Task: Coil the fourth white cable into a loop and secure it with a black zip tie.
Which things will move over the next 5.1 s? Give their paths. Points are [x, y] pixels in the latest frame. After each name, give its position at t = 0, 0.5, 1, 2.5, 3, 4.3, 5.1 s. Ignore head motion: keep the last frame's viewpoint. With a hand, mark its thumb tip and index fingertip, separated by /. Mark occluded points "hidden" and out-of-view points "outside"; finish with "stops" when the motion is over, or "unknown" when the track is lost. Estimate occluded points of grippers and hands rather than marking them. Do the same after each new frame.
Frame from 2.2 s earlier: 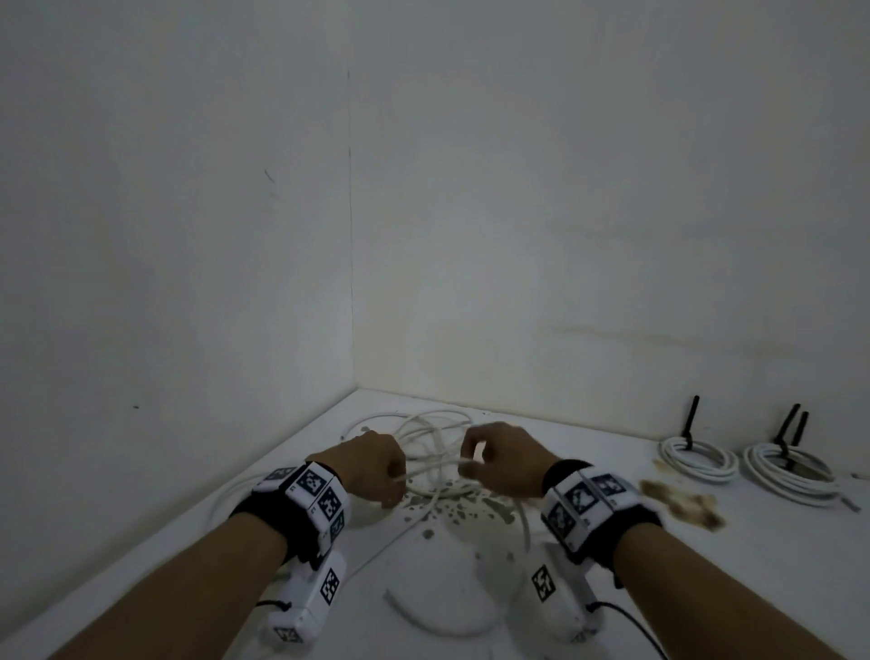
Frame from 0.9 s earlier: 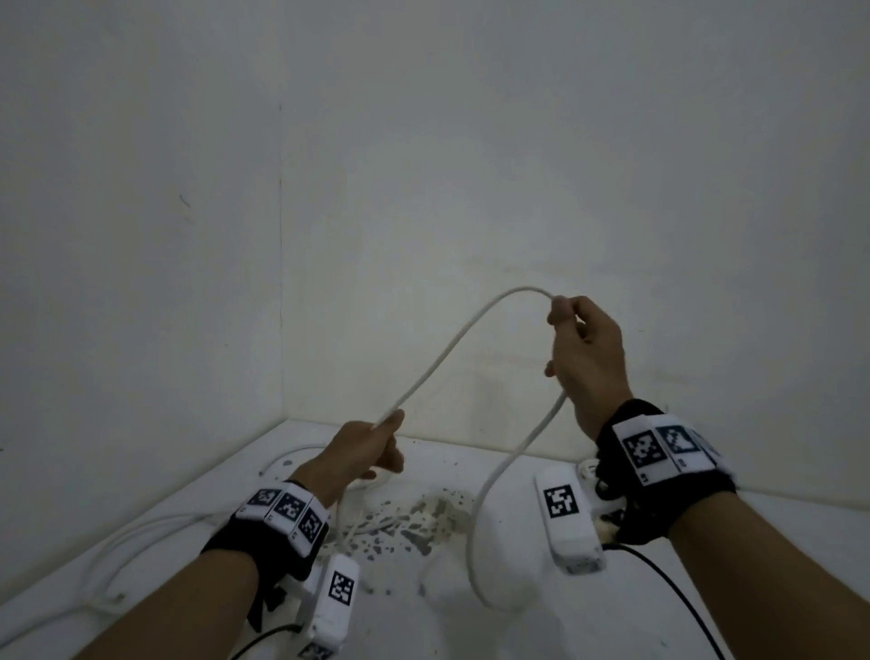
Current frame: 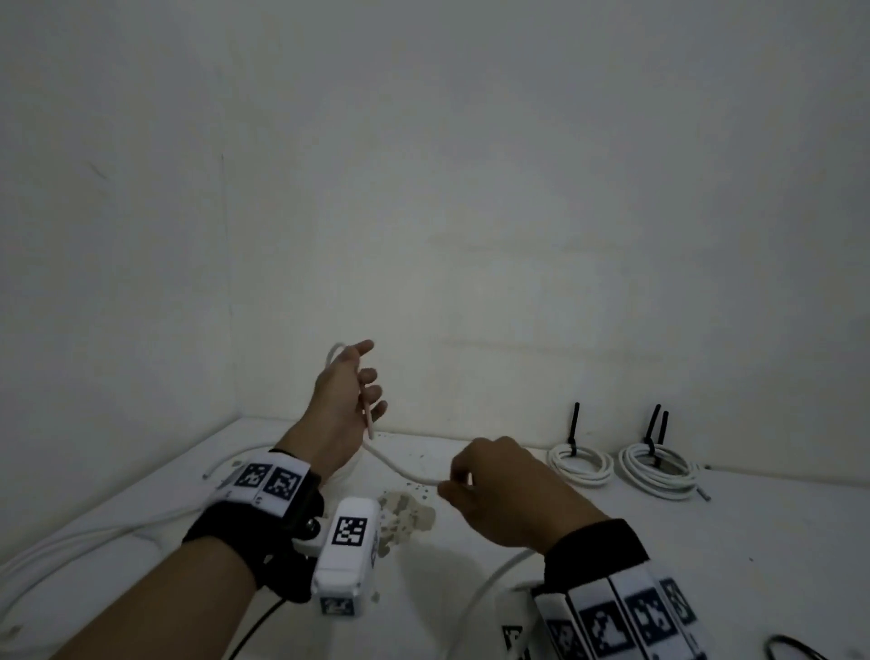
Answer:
white cable: [405, 474] [503, 410] [516, 405] [461, 443] [480, 459] [438, 416] [431, 437]
left hand: [352, 353]/[378, 351] [487, 404]/[491, 441] [462, 369]/[430, 416] [419, 379]/[385, 415] [459, 395]/[426, 438] [386, 373]/[385, 400] [376, 407]/[400, 411]
right hand: [440, 477]/[464, 494] [527, 374]/[545, 406] [541, 421]/[530, 416] [537, 370]/[543, 406] [532, 391]/[547, 412] [550, 392]/[540, 394] [487, 438]/[508, 466]

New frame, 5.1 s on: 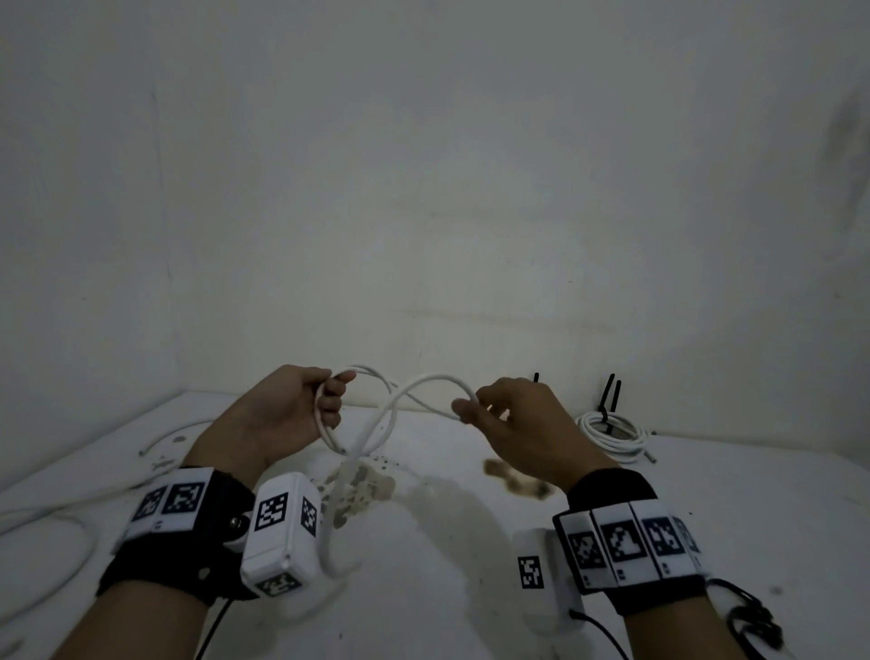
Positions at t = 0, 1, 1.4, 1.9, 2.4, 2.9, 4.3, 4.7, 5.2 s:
white cable: [391, 404] [415, 457] [428, 455] [427, 472] [440, 451] [435, 445] [407, 400] [430, 387] [409, 385]
left hand: [334, 375]/[359, 378] [425, 382]/[447, 400] [429, 385]/[455, 411] [430, 399]/[452, 427] [452, 375]/[433, 412] [436, 372]/[400, 398] [380, 343]/[371, 389] [398, 338]/[372, 376] [366, 333]/[334, 363]
right hand: [450, 403]/[469, 432] [401, 405]/[407, 417] [420, 397]/[434, 400] [441, 397]/[450, 406] [471, 418]/[491, 399] [458, 440]/[460, 438] [433, 392]/[449, 406] [437, 392]/[436, 379] [411, 415]/[445, 433]

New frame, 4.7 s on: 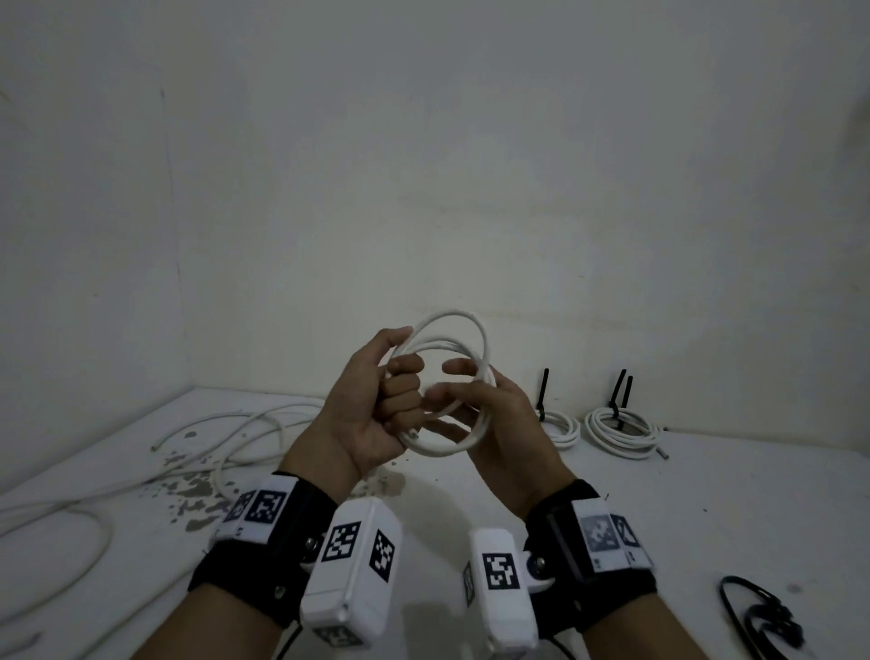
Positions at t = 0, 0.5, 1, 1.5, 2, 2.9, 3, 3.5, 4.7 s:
white cable: [442, 381] [420, 379] [386, 394] [386, 392] [394, 377] [413, 364] [424, 362] [436, 398] [435, 419]
left hand: [409, 332]/[384, 370] [377, 327]/[345, 358] [359, 340]/[356, 369] [342, 345]/[353, 359] [364, 334]/[386, 353] [387, 331]/[404, 357] [392, 328]/[413, 357] [410, 338]/[435, 373] [448, 350]/[442, 354]
right hand: [449, 386]/[447, 374] [423, 410]/[458, 428] [509, 381]/[493, 380] [436, 421]/[434, 415] [394, 417]/[414, 424] [392, 398]/[400, 418] [397, 396]/[410, 423] [453, 354]/[456, 348] [459, 354]/[456, 370]

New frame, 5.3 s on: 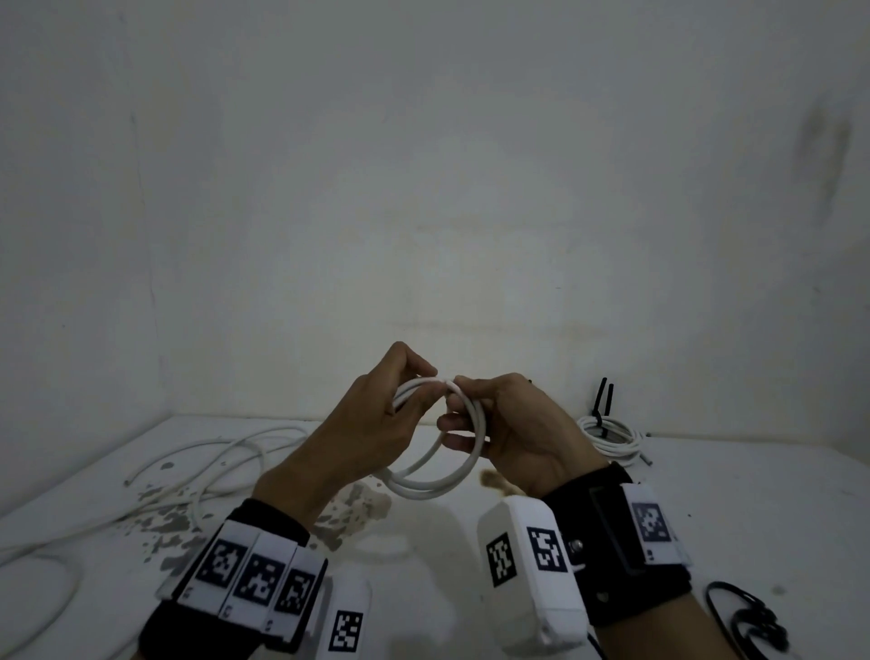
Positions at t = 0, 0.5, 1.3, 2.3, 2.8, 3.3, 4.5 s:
white cable: [432, 440] [434, 439] [432, 431] [444, 399] [428, 416] [413, 428] [416, 433]
left hand: [440, 382]/[431, 380] [442, 387]/[439, 388] [409, 353]/[407, 372] [389, 332]/[414, 385] [393, 347]/[386, 392] [401, 343]/[380, 406] [400, 353]/[372, 407]
right hand: [457, 386]/[440, 391] [461, 391]/[455, 390] [455, 365]/[424, 361] [485, 340]/[472, 353] [461, 359]/[443, 381] [432, 385]/[430, 394] [441, 395]/[464, 405]

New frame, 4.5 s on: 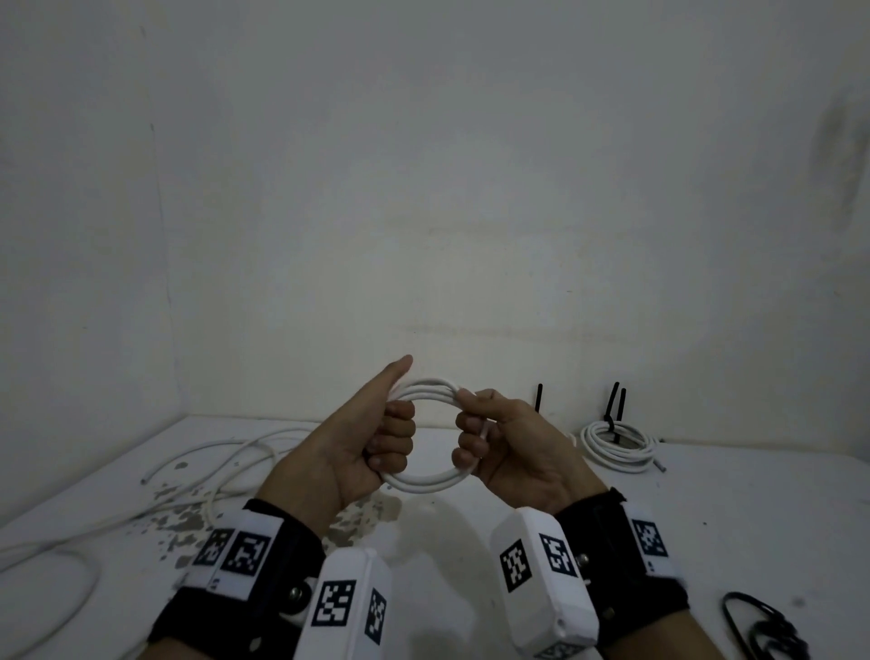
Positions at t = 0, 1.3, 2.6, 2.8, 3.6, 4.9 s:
white cable: [428, 435] [440, 420] [419, 409] [414, 398] [409, 410] [458, 403]
left hand: [413, 356]/[385, 409] [427, 361]/[397, 405] [381, 351]/[388, 384] [368, 344]/[378, 377] [379, 356]/[378, 378] [407, 371]/[430, 363]
right hand: [453, 398]/[476, 408] [461, 381]/[456, 374] [447, 420]/[436, 403] [449, 385]/[438, 386] [449, 387]/[433, 416] [505, 370]/[501, 399]

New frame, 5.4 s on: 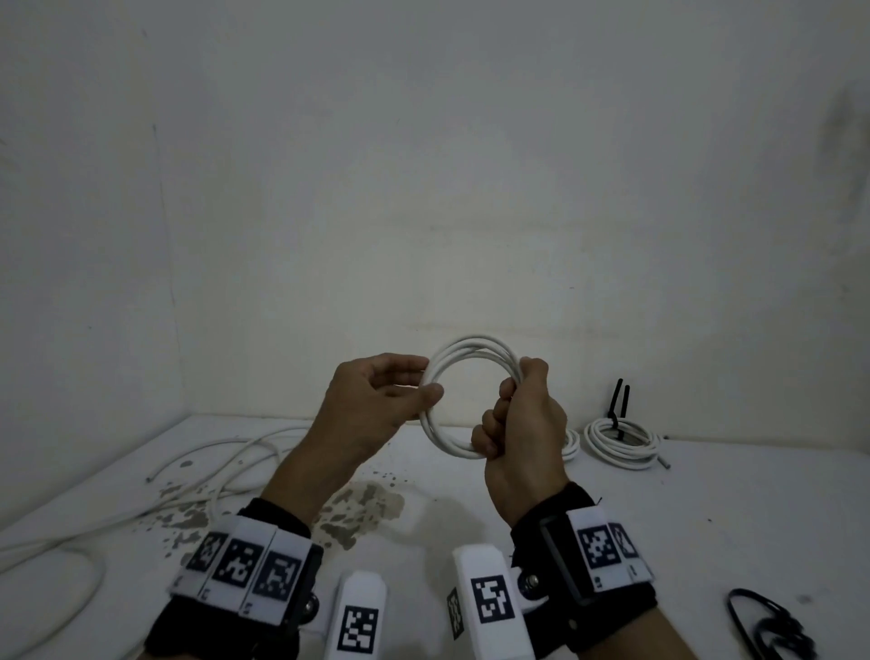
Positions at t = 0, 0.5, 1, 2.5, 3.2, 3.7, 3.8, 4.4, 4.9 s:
white cable: [472, 396] [463, 403] [458, 405] [445, 409] [436, 485] [443, 472] [444, 471] [572, 527] [688, 551]
left hand: [438, 385]/[429, 365] [439, 384]/[432, 374] [429, 378]/[433, 379] [427, 350]/[440, 352] [417, 373]/[444, 432] [443, 386]/[428, 429] [443, 393]/[428, 433] [545, 459]/[554, 493] [653, 470]/[673, 513]
right hand: [522, 365]/[510, 394] [515, 367]/[503, 404] [509, 373]/[503, 408] [483, 371]/[472, 413] [426, 382]/[425, 423] [451, 375]/[450, 414] [455, 376]/[444, 413] [766, 571]/[825, 617] outside

